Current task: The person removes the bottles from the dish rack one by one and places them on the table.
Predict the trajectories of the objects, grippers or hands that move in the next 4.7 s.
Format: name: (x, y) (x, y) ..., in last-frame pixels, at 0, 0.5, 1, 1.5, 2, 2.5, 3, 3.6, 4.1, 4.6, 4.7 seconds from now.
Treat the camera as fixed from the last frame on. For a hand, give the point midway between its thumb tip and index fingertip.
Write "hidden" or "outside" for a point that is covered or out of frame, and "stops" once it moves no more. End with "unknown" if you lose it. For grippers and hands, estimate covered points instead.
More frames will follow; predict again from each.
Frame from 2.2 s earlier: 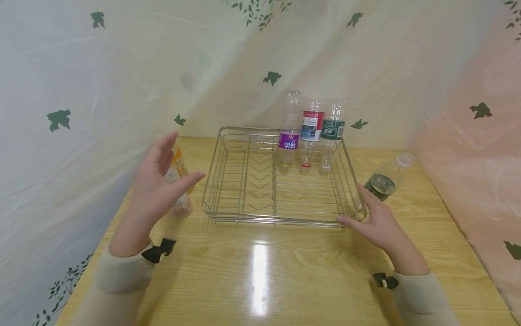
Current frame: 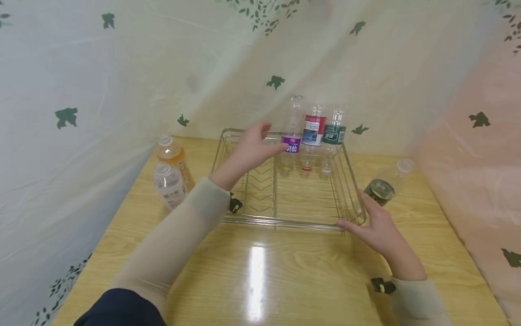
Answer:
left hand: (280, 133) (286, 133) (286, 134) (285, 135) (290, 136) (292, 138) (293, 141) (292, 140) (292, 136) stops

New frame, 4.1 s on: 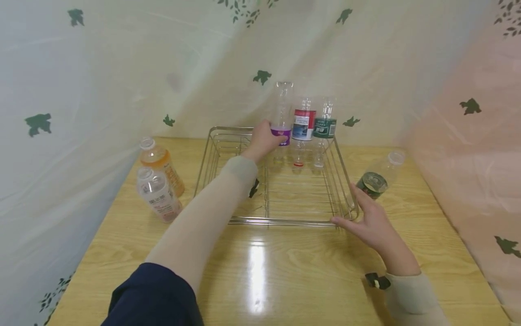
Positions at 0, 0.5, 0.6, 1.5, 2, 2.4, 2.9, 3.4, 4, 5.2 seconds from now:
clear plastic bottle with purple label: (281, 127) (280, 126) (279, 126) (282, 128) (279, 134) (277, 142) (278, 149) (277, 158) (276, 164) (282, 180)
left hand: (281, 132) (278, 131) (278, 131) (279, 136) (277, 142) (276, 148) (273, 158) (269, 163) (267, 171) (273, 184)

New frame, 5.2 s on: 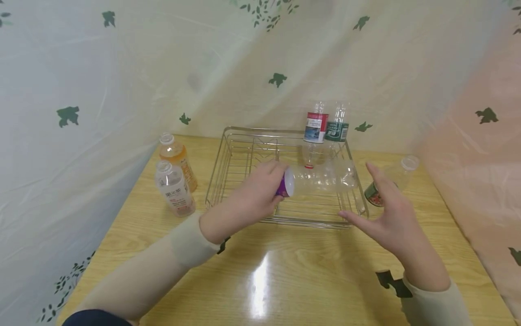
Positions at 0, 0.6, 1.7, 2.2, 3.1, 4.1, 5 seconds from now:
clear plastic bottle with purple label: (296, 179) (301, 191) (308, 201) (311, 205) (332, 197) (359, 191) (378, 192)
left hand: (287, 183) (293, 189) (296, 197) (299, 200) (282, 184) (245, 183) (232, 188)
right hand: (353, 190) (349, 191) (327, 204) (329, 206) (347, 204) (368, 203) (381, 204)

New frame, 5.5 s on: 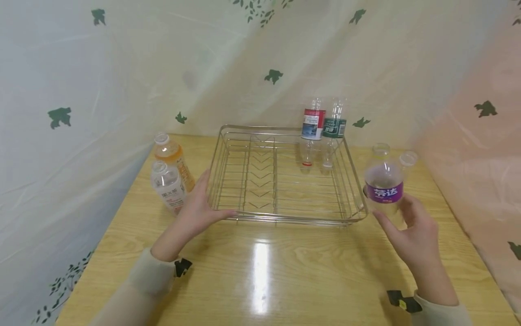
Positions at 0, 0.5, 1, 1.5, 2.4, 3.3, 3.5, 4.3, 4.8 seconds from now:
clear plastic bottle with purple label: (386, 195) (393, 194) (397, 198) (390, 203) (383, 206) (381, 205) stops
right hand: (385, 206) (386, 206) (385, 206) (378, 208) (375, 211) (391, 203) (396, 199) (417, 178) (406, 164)

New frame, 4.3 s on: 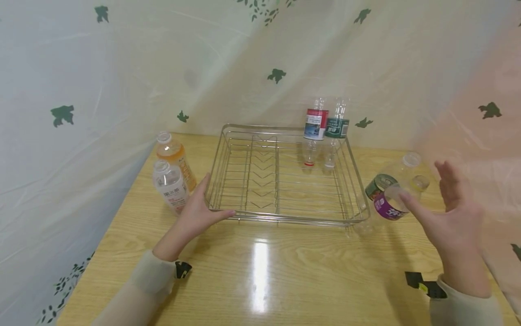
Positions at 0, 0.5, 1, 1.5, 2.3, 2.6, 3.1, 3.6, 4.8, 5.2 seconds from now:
right hand: (422, 179) (412, 165) (385, 156) (350, 150) (325, 138) (322, 134) (314, 141) (311, 142) (306, 142) (303, 140)

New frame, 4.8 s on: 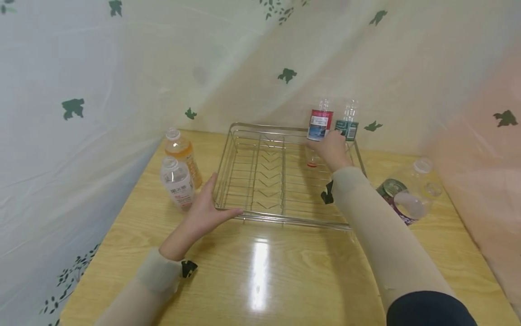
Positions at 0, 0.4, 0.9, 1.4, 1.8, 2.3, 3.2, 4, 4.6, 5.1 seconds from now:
clear water bottle with red and blue label: (318, 133) (318, 132) (316, 124) (312, 119) (314, 121) (315, 131) (309, 161) (299, 194) (289, 211) (281, 218)
left hand: (230, 190) (229, 190) (229, 190) (229, 190) (229, 189) (230, 189) (238, 177) (250, 181) (260, 207) (269, 221)
right hand: (314, 143) (312, 141) (309, 134) (308, 130) (310, 134) (310, 143) (308, 170) (304, 200) (297, 215) (290, 223)

